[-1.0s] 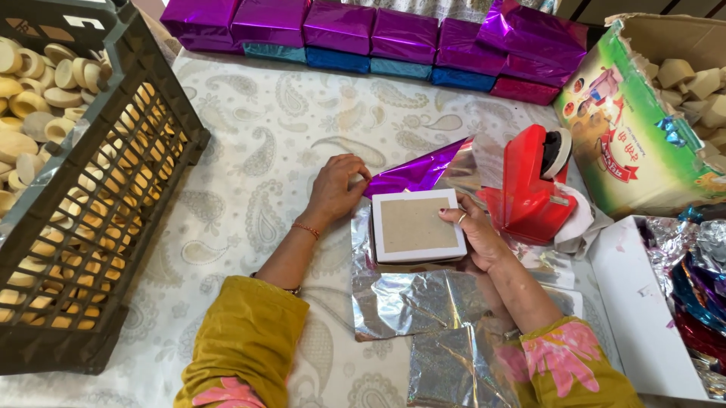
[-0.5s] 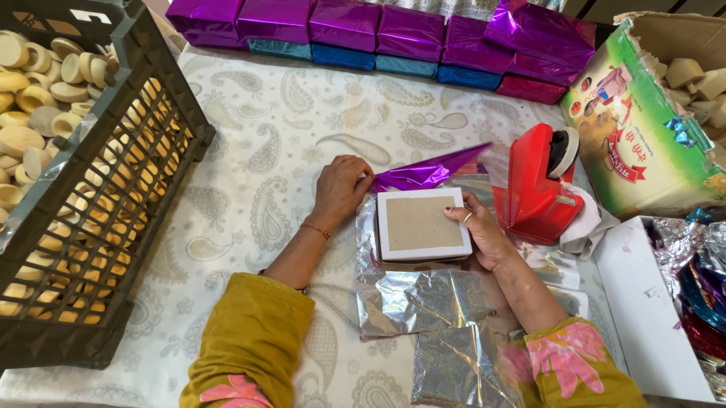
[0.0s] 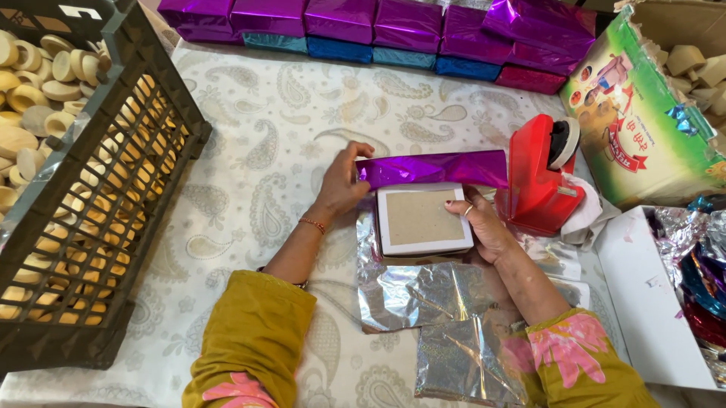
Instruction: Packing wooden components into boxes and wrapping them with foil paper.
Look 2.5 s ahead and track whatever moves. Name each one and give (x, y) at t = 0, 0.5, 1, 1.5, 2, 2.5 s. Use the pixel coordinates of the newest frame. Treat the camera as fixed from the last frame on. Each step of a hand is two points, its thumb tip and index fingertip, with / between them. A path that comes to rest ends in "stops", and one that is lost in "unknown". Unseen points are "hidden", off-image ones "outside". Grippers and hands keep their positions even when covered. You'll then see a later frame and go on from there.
small white cardboard box: (423, 221) (425, 217) (428, 202) (433, 199) (433, 201) (426, 202)
purple and silver foil sheet: (425, 267) (426, 265) (427, 257) (424, 250) stops
left hand: (367, 179)/(368, 153) (374, 163)/(370, 146) (374, 186)/(376, 155) (369, 192)/(375, 152) (369, 190)/(375, 151) (365, 180)/(369, 150)
right hand: (451, 205)/(448, 188) (451, 203)/(448, 189) (456, 187)/(455, 177) (459, 183)/(455, 171) (457, 190)/(471, 167) (429, 230)/(434, 193)

